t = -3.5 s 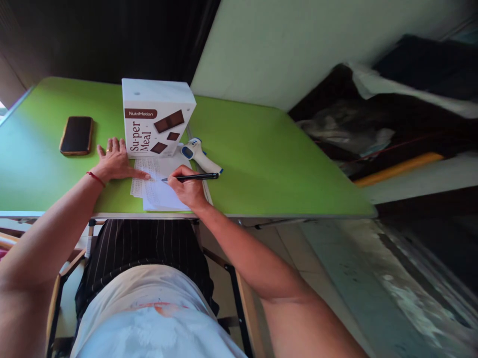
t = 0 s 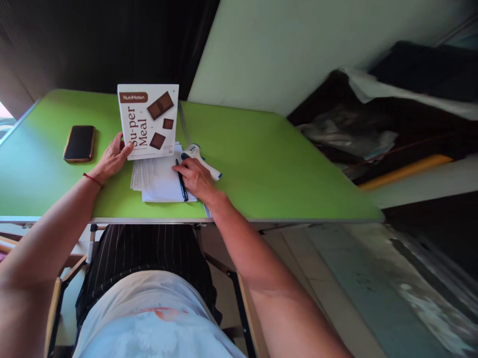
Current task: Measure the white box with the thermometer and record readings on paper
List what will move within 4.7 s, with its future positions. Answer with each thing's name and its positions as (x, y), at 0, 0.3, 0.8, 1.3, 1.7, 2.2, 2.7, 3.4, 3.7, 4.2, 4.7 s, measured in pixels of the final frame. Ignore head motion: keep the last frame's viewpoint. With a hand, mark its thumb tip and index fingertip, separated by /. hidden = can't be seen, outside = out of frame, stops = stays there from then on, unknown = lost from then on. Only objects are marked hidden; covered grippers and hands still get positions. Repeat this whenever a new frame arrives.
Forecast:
white and blue infrared thermometer: (202, 161) (202, 161) (202, 161) (196, 152) (166, 165) (163, 163) (164, 163) (164, 162) (164, 162) (164, 163) (196, 151)
left hand: (133, 145)/(132, 136) (137, 149)/(135, 137) (136, 147)/(136, 138) (137, 148)/(136, 139) (137, 148)/(137, 140) (137, 148)/(138, 141) (136, 149)/(138, 141) (137, 145)/(132, 139) (140, 150)/(129, 138) (141, 152)/(131, 141) (142, 154)/(134, 142)
right hand: (182, 171)/(170, 169) (183, 170)/(169, 170) (186, 168)/(173, 164) (191, 158)/(196, 154) (154, 162)/(160, 166) (152, 161)/(158, 167) (152, 161)/(159, 168) (151, 161)/(158, 168) (151, 160)/(158, 168) (151, 162)/(157, 168) (185, 162)/(191, 156)

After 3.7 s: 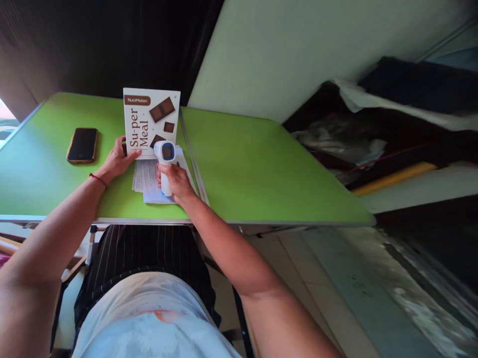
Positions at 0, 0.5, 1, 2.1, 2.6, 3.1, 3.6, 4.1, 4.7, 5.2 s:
white Super Meal box: (151, 124) (152, 125) (153, 127) (157, 134) stops
black pen: (183, 183) (183, 183) (183, 183) (199, 176) (187, 174) stops
white and blue infrared thermometer: (165, 164) (165, 165) (196, 155) (201, 167) stops
left hand: (142, 152)/(130, 140) (142, 155)/(132, 143) (143, 156)/(135, 144) (149, 183)/(136, 139) stops
right hand: (152, 162)/(159, 170) (152, 164)/(159, 170) (185, 165)/(191, 159) (181, 165)/(180, 171) (162, 176)/(167, 178) (161, 175)/(166, 179) (162, 175)/(167, 179) stops

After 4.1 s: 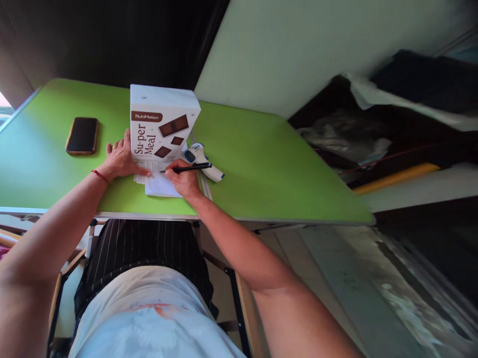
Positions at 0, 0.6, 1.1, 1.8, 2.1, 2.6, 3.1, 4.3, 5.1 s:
black pen: (186, 168) (187, 167) (190, 167) (189, 167) (192, 166) (193, 168) (189, 167) (180, 176) hidden
white and blue infrared thermometer: (204, 162) (204, 162) (204, 162) (204, 162) (204, 162) (204, 162) (204, 162) (204, 162) (173, 157)
left hand: (151, 176)/(136, 137) (152, 177)/(136, 136) (152, 177)/(135, 137) (153, 176)/(136, 135) (152, 177)/(135, 136) (151, 168)/(133, 139) (147, 167)/(133, 141) (145, 156)/(132, 120) (144, 135)/(140, 136)
right hand: (163, 170)/(168, 173) (164, 168)/(169, 172) (166, 168)/(170, 172) (166, 167)/(171, 172) (168, 166)/(172, 170) (172, 160)/(174, 166) (167, 160)/(171, 165) (182, 167)/(170, 167) (167, 146)/(163, 164)

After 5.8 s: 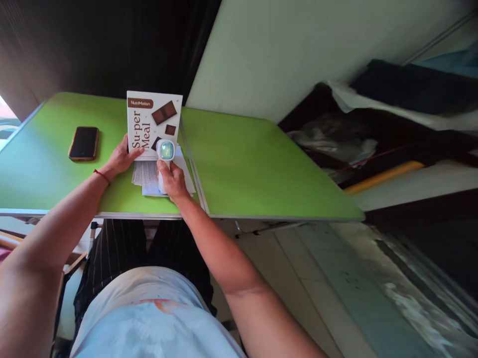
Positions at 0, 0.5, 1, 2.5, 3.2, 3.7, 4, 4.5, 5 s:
black pen: hidden hidden hidden (176, 181) (182, 170) stops
white and blue infrared thermometer: (164, 163) (165, 164) (164, 164) (195, 159) (201, 164) stops
right hand: (155, 159)/(158, 172) (156, 158)/(158, 172) (157, 159)/(158, 173) (186, 163)/(190, 160) (170, 162)/(171, 162) (164, 169)/(167, 170) (162, 172)/(168, 177) (159, 172)/(168, 177) (163, 173)/(169, 176)

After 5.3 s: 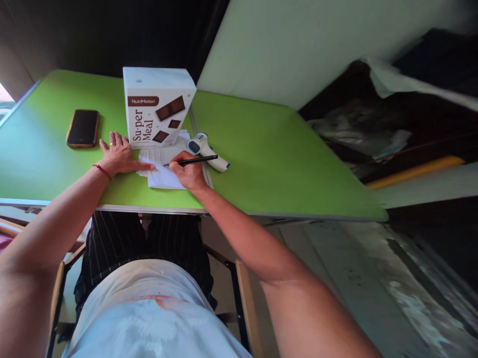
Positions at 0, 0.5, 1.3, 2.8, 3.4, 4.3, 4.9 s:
black pen: (191, 160) (191, 160) (192, 160) (186, 174) stops
white and blue infrared thermometer: (208, 152) (208, 152) (208, 152) (203, 148) (188, 142) (169, 153) (170, 151)
left hand: (155, 168)/(126, 132) (156, 168)/(126, 133) (157, 167)/(127, 132) (146, 141)/(134, 118) (144, 132)/(141, 134) stops
right hand: (166, 162)/(172, 166) (168, 161)/(174, 165) (169, 162)/(174, 165) (197, 155)/(195, 146) (187, 137)/(174, 147) (164, 149)/(162, 160) (165, 149)/(163, 161)

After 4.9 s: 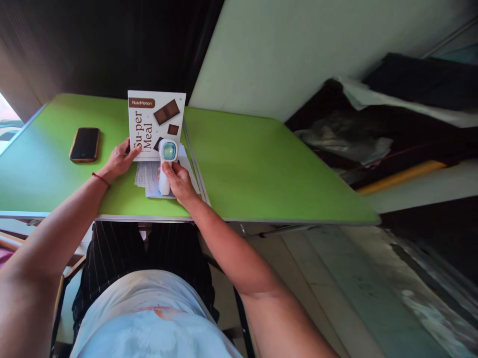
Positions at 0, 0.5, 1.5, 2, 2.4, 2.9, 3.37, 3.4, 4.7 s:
white Super Meal box: (155, 126) (156, 127) (155, 126) (155, 127) (156, 126) (159, 128) (162, 129) (162, 129) (166, 133)
white and blue infrared thermometer: (167, 164) (166, 165) (171, 164) (203, 147) (198, 157) (203, 163) stops
left hand: (142, 147)/(141, 147) (142, 147)/(140, 147) (141, 147)/(139, 147) (142, 148)/(139, 146) (143, 150)/(140, 146) (145, 151)/(141, 147) (147, 153)/(143, 144) (147, 153)/(144, 144) (154, 177)/(143, 144)
right hand: (163, 161)/(162, 172) (161, 163)/(162, 172) (163, 162)/(163, 171) (191, 153)/(198, 150) (191, 165)/(196, 162) (184, 171)/(179, 164) (189, 161)/(180, 164) (186, 162)/(178, 165) (167, 177)/(172, 180)

